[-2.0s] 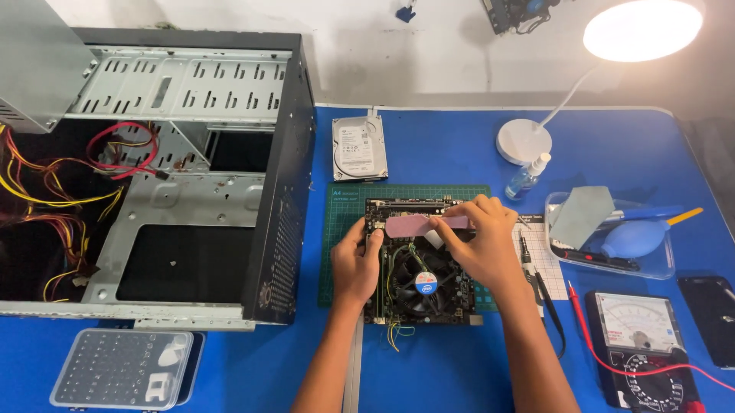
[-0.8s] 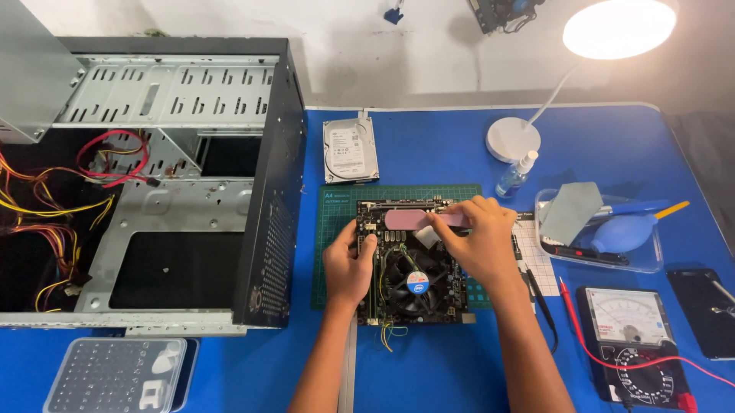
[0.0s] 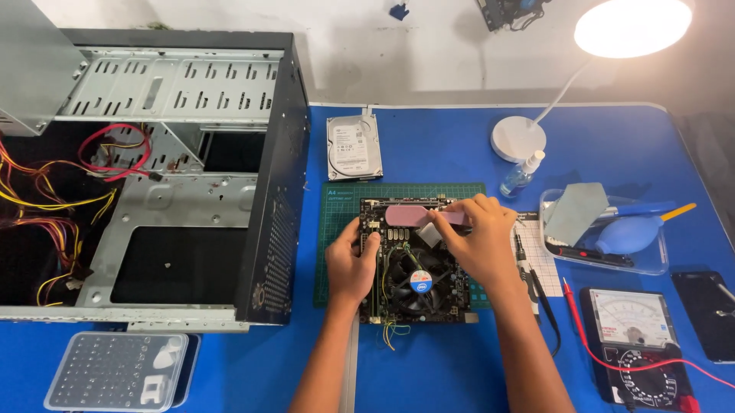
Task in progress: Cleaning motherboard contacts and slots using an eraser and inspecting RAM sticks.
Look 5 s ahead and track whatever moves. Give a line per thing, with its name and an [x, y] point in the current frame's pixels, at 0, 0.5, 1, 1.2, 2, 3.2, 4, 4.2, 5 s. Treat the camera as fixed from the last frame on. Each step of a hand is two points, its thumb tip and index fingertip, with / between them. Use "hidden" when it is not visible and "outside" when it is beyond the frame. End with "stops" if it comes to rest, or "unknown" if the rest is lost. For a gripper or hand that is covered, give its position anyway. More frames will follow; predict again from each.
pink cleaning brush: [420, 216] [419, 209] [424, 208] [447, 205] [457, 210] [467, 211] [462, 214] [458, 214] [443, 215]
right hand: [431, 213]/[445, 217] [427, 208]/[443, 208] [431, 210]/[450, 212] [454, 205]/[470, 212] [468, 206]/[484, 215] [479, 208]/[496, 214] [473, 210]/[491, 217] [469, 212]/[488, 216] [451, 212]/[467, 218]

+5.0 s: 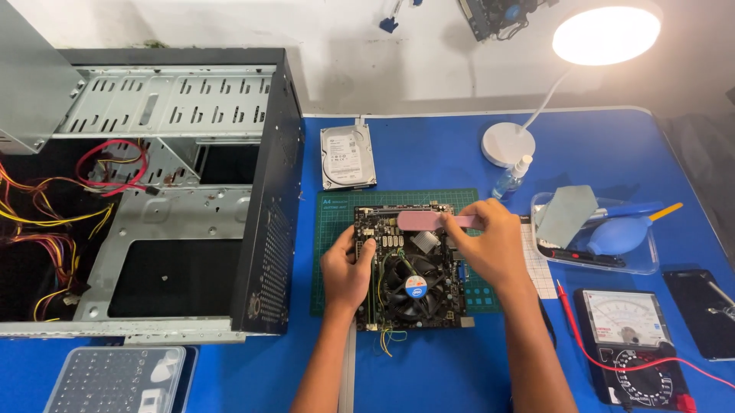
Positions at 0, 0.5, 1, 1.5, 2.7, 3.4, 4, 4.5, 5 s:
pink cleaning brush: [435, 220] [421, 223] [449, 217] [460, 214] [436, 219] [428, 221] [447, 216] [452, 214] [453, 216]
right hand: [443, 217]/[459, 223] [428, 222]/[446, 228] [459, 214]/[475, 219] [470, 211]/[487, 218] [444, 218]/[461, 223] [435, 217]/[452, 226] [455, 212]/[472, 220] [462, 209]/[476, 216] [463, 213]/[468, 213]

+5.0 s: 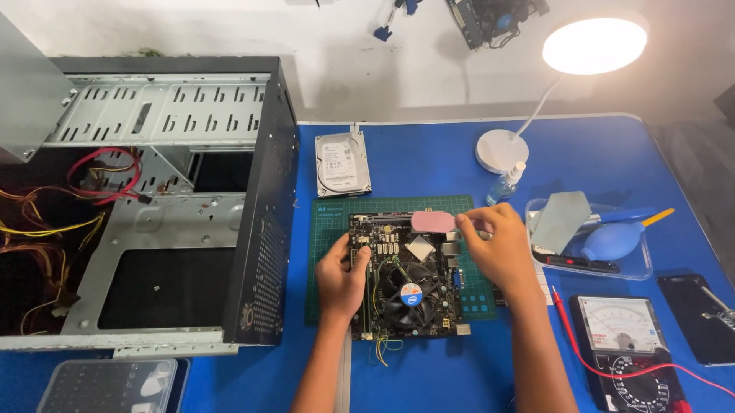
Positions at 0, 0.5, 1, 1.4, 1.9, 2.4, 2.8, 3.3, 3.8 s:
pink cleaning brush: [448, 223] [466, 218] [466, 220] [467, 222] [459, 222] stops
right hand: [458, 220]/[463, 220] [481, 216]/[485, 226] [486, 218]/[491, 224] [486, 219]/[487, 225] [473, 216]/[474, 222] [471, 218]/[468, 214] [471, 218]/[466, 214] [466, 217]/[474, 216] [461, 217]/[470, 220]

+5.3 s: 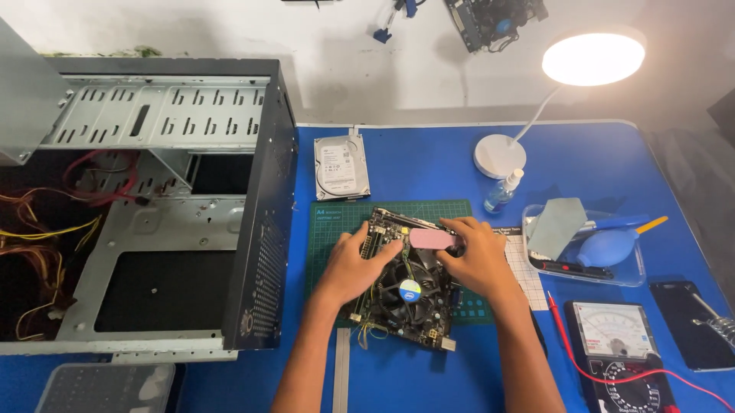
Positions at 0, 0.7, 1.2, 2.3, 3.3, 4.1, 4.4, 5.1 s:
pink cleaning brush: [440, 240] [441, 237] [441, 239] [454, 267] [447, 229] [440, 231] stops
left hand: [402, 245]/[365, 228] [412, 362]/[387, 349] [395, 336]/[361, 335] [371, 287]/[327, 245] [323, 225]/[332, 226] [349, 228]/[348, 230] stops
right hand: [438, 252]/[439, 223] [439, 248]/[445, 228] [438, 250]/[442, 229] [438, 283]/[480, 286] [442, 241]/[439, 230] [443, 245]/[436, 237] [442, 245]/[436, 236] [436, 241]/[434, 237]

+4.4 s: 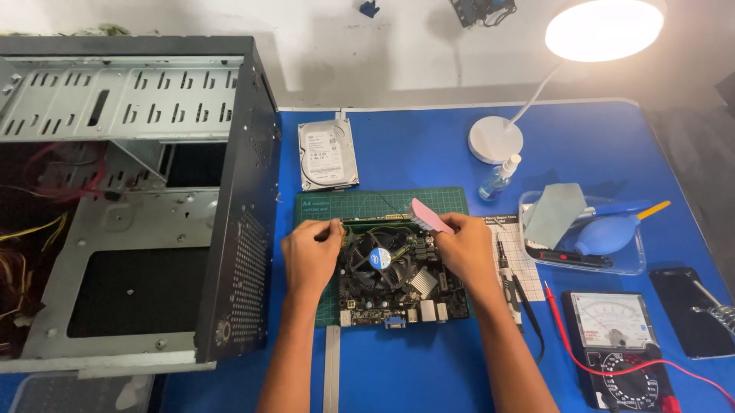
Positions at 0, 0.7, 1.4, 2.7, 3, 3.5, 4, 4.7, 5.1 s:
pink cleaning brush: [433, 218] [434, 216] [438, 220] [432, 212] [436, 221] [445, 237] stops

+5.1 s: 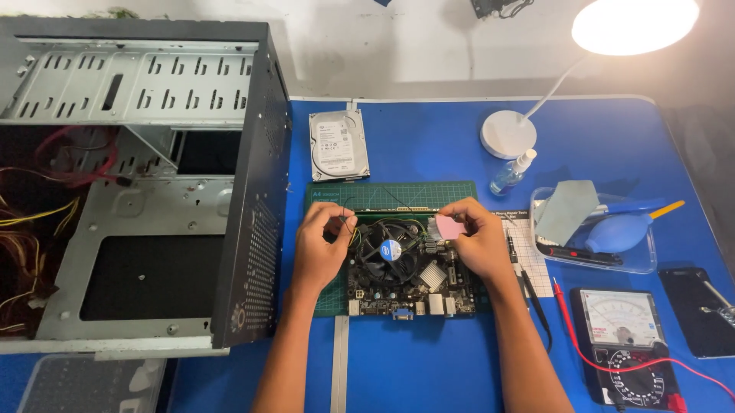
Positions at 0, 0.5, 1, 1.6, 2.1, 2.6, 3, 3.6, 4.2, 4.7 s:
pink cleaning brush: [451, 227] [456, 221] [454, 228] [457, 232] [460, 225] [467, 193] [437, 167] [387, 145] [375, 146] [374, 131]
green RAM stick: [396, 215] [396, 213] [396, 213] [396, 215] [397, 211] [398, 189] [380, 172] [348, 158] [341, 156] [340, 144]
green RAM stick with white label: [396, 218] [396, 216] [396, 217] [396, 218] [397, 214] [398, 194] [380, 182] [350, 167] stops
left hand: [353, 217]/[352, 217] [347, 211]/[350, 208] [349, 210]/[355, 210] [353, 214]/[355, 208] [353, 213]/[355, 208] [352, 185]/[353, 179] [339, 170]/[337, 169] [316, 172]/[312, 163] [326, 169]/[308, 159] [321, 162]/[306, 148]
right hand: [439, 226]/[441, 214] [440, 217]/[436, 207] [439, 211]/[434, 208] [434, 220]/[433, 210] [438, 215]/[439, 206] [442, 190]/[443, 185] [417, 170]/[419, 186] [390, 156]/[388, 146] [381, 158]/[382, 151] [381, 145]/[381, 138]

